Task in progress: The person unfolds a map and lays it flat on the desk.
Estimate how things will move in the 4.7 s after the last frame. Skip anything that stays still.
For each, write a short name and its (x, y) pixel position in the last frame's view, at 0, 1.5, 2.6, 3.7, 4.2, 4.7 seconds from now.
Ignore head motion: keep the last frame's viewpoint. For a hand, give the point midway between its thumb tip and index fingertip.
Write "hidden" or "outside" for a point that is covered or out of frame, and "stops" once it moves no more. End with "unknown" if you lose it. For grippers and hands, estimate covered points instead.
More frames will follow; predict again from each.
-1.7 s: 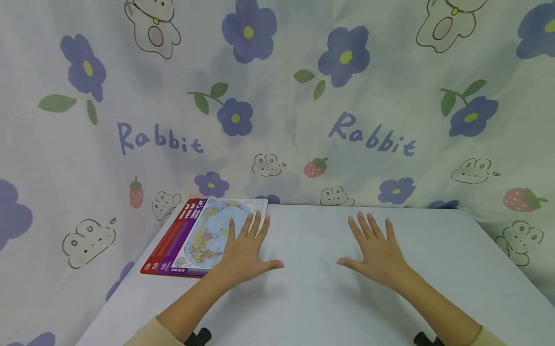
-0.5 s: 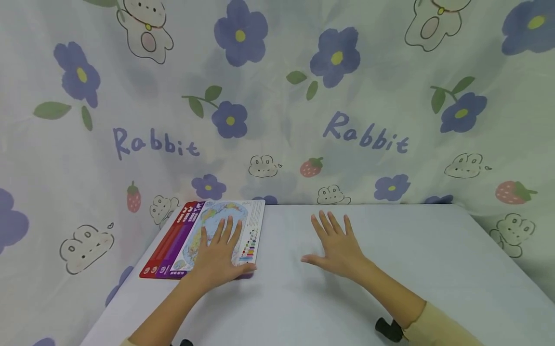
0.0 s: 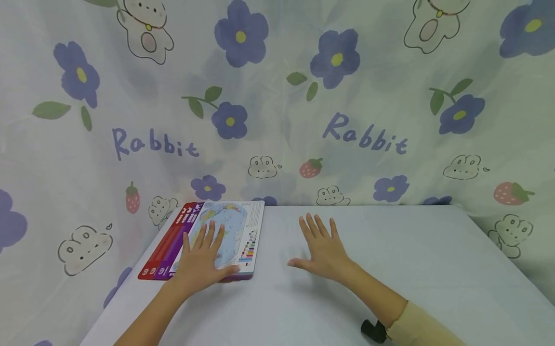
left hand: (220, 249) (176, 248) (167, 262) (161, 258) (160, 256) (169, 258)

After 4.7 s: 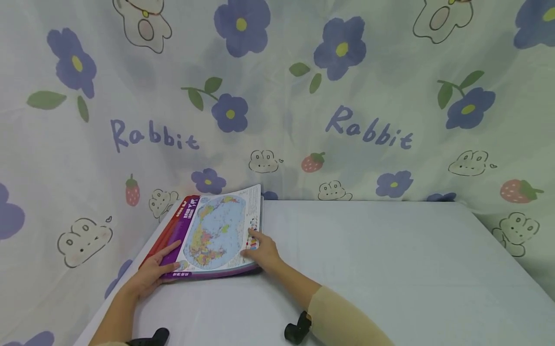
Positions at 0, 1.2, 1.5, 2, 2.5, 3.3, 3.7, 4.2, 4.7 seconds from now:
purple-edged folding world map: (215, 230) (246, 226) (256, 227) (275, 225) (291, 226) (302, 229) (306, 230) (313, 224) (323, 214)
left hand: (169, 253) (192, 242) (203, 241) (222, 240) (240, 241) (253, 247) stops
right hand: (234, 243) (269, 242) (279, 243) (297, 241) (315, 241) (327, 242) (331, 239) (342, 229) (360, 217)

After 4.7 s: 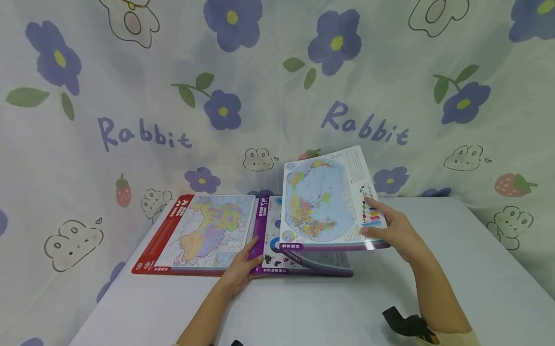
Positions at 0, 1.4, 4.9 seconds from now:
purple-edged folding world map: (319, 212) (350, 213) (380, 232)
right hand: (357, 214) (420, 200) (511, 255)

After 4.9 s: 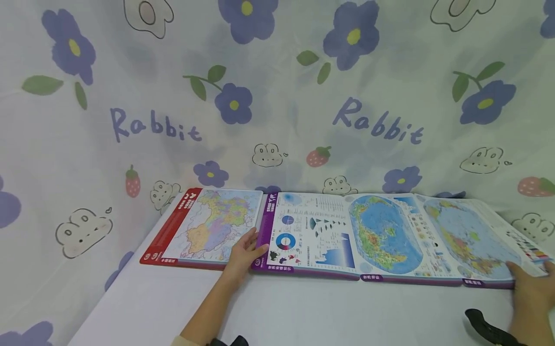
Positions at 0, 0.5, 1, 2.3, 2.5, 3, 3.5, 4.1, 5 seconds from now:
left hand: (251, 237) (229, 220) (204, 214) (147, 227) (146, 233) (153, 247) (158, 248) (150, 245) (150, 242)

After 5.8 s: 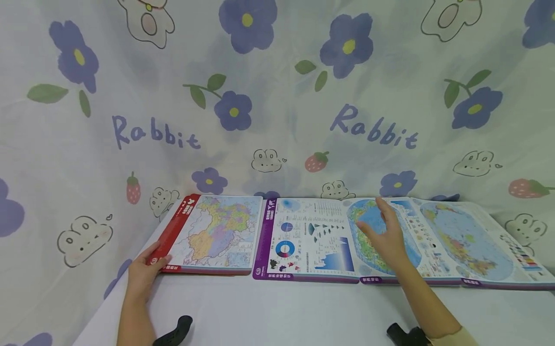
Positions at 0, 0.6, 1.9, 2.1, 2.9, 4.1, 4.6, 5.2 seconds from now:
right hand: (360, 211) (314, 209) (245, 229) (239, 234) (232, 244) (227, 247) (230, 243) (233, 241)

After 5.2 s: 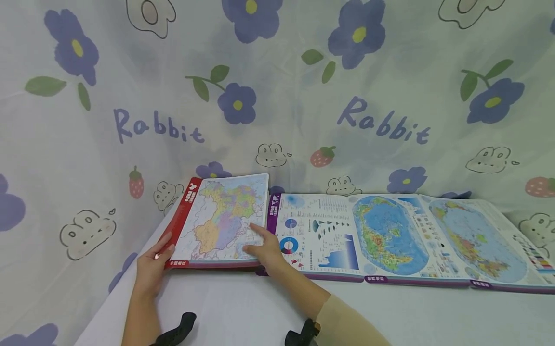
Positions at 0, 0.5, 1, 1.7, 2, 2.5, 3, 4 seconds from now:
red-edged folding China map: (222, 219) (230, 217) (246, 218) (272, 220) (280, 221) (300, 223) (311, 223) (335, 214)
left hand: (158, 239) (166, 236) (185, 235) (212, 237) (222, 239) (242, 243) (254, 248) (257, 251)
right hand: (235, 237) (245, 236) (262, 237) (289, 237) (298, 238) (319, 238) (334, 234) (383, 216)

